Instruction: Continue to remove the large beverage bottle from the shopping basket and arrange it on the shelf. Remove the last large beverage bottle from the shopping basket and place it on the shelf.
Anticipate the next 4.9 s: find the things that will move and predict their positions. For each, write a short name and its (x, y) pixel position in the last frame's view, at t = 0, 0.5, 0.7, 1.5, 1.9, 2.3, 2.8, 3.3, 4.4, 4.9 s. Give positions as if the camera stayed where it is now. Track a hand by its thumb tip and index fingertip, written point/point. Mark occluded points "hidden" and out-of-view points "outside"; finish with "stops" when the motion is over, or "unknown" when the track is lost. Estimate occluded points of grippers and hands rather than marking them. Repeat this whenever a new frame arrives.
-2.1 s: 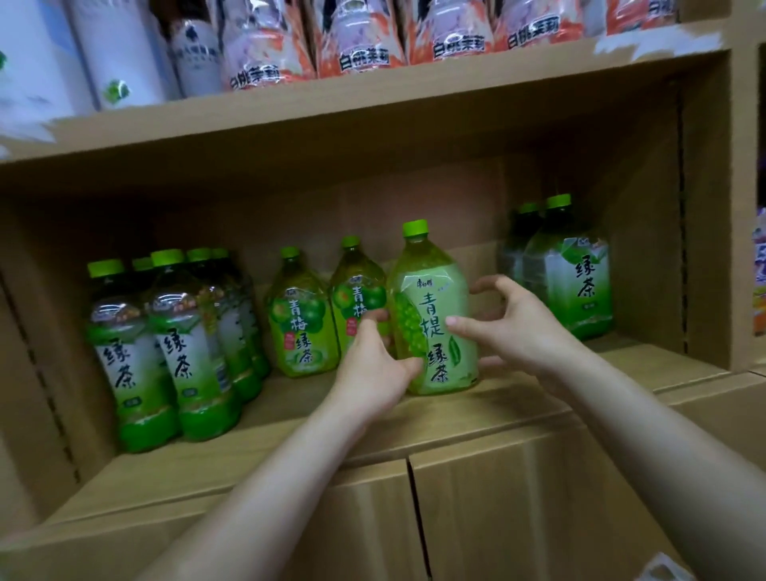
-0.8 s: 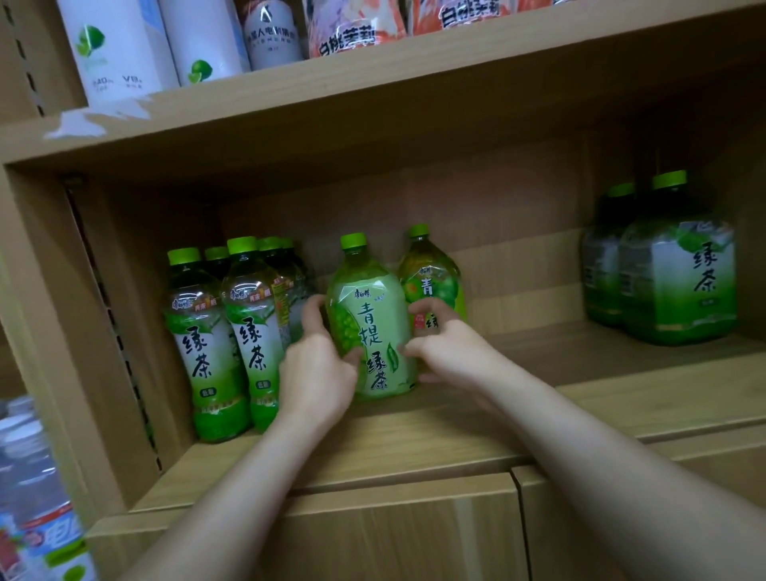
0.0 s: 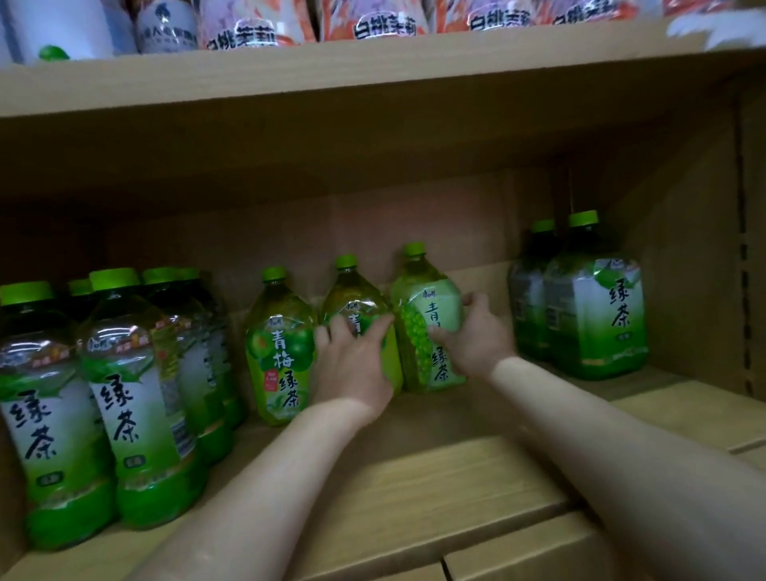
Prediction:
pale green grape tea bottle: (427, 323) (431, 324) (445, 312) stops
left hand: (373, 373)/(387, 305) (392, 374)/(425, 324) (415, 396)/(428, 338) unknown
right hand: (425, 326)/(458, 306) (462, 341)/(456, 295) (468, 358)/(463, 301) unknown

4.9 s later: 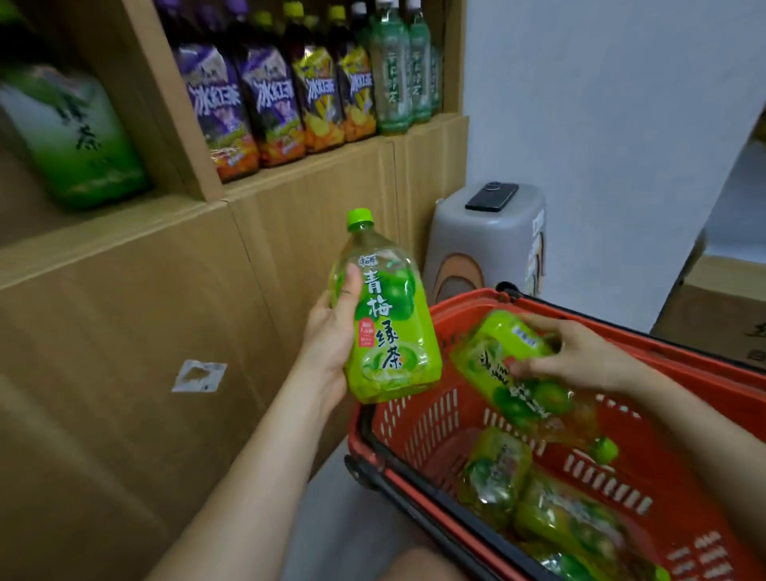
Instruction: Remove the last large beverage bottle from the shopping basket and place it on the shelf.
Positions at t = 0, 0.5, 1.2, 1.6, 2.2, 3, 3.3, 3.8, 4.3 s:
large green plum tea bottle: (383, 317) outside outside outside outside outside outside outside outside
large green plum tea bottle: (527, 383) (280, 230) outside outside outside outside outside outside outside
left hand: (362, 271)/(375, 280) outside outside outside outside outside outside outside outside
right hand: (509, 374)/(499, 327) (241, 198)/(281, 139) outside outside outside outside outside outside outside

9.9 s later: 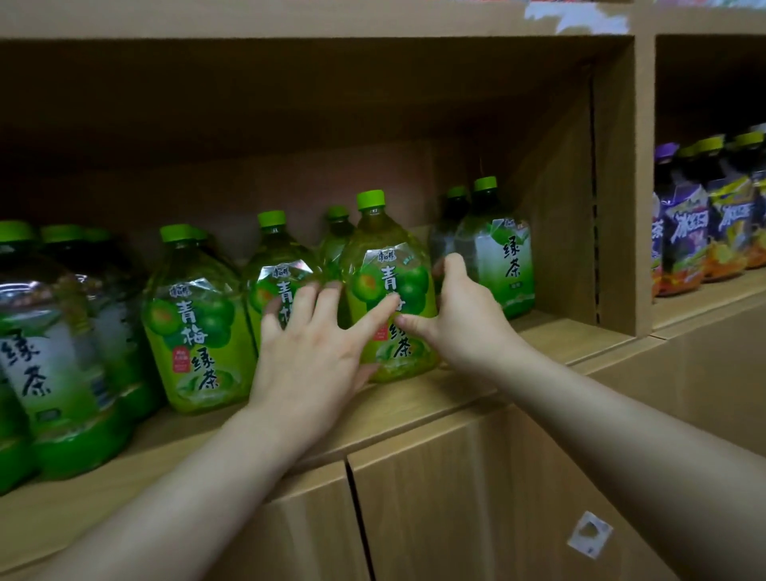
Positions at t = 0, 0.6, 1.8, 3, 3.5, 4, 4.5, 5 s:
large green plum tea bottle: (389, 295) (367, 287) hidden hidden hidden (371, 284) stops
large green plum tea bottle: hidden hidden hidden hidden hidden outside (493, 288) (270, 338)
left hand: (375, 373)/(388, 294) (314, 353)/(351, 313) outside unknown
right hand: (392, 316)/(432, 273) (374, 307)/(403, 278) outside unknown

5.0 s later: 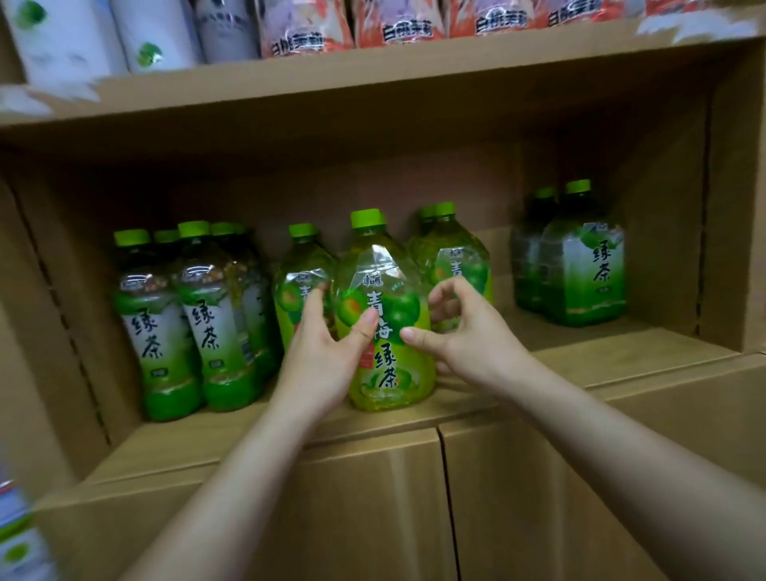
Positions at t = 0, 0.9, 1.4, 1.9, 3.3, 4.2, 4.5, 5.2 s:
large green plum tea bottle: (382, 321) (304, 324) (304, 312) hidden hidden hidden hidden hidden
left hand: (381, 308)/(343, 275) (323, 338)/(263, 275) (353, 345)/(343, 283) outside unknown
right hand: (396, 333)/(424, 305) (327, 357)/(344, 269) (372, 360)/(363, 290) outside unknown

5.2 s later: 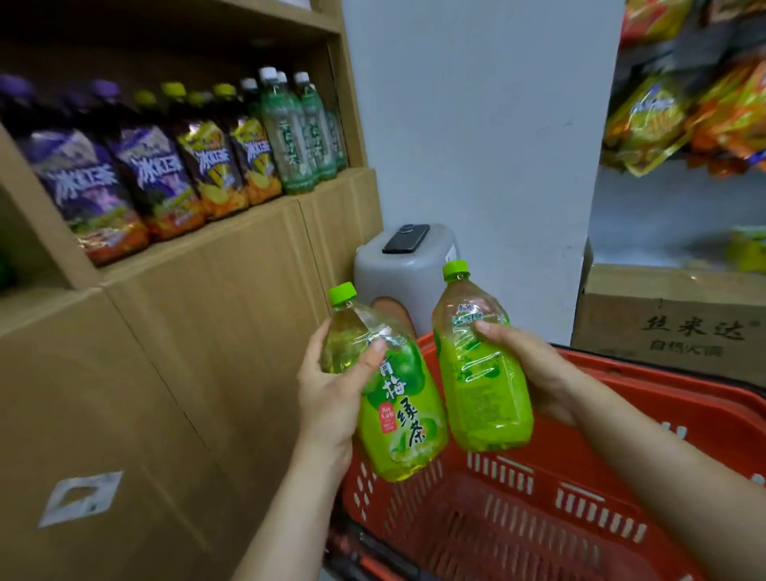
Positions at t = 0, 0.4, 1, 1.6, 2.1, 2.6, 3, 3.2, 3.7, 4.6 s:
large green plum tea bottle: (383, 391) (141, 375) outside outside outside outside outside outside outside hidden
large green plum tea bottle: (481, 367) (297, 306) outside outside outside outside stops
left hand: (394, 347)/(352, 316) (163, 310)/(87, 242) outside outside outside unknown
right hand: (468, 337)/(456, 347) (263, 262)/(283, 244) outside outside outside outside unknown

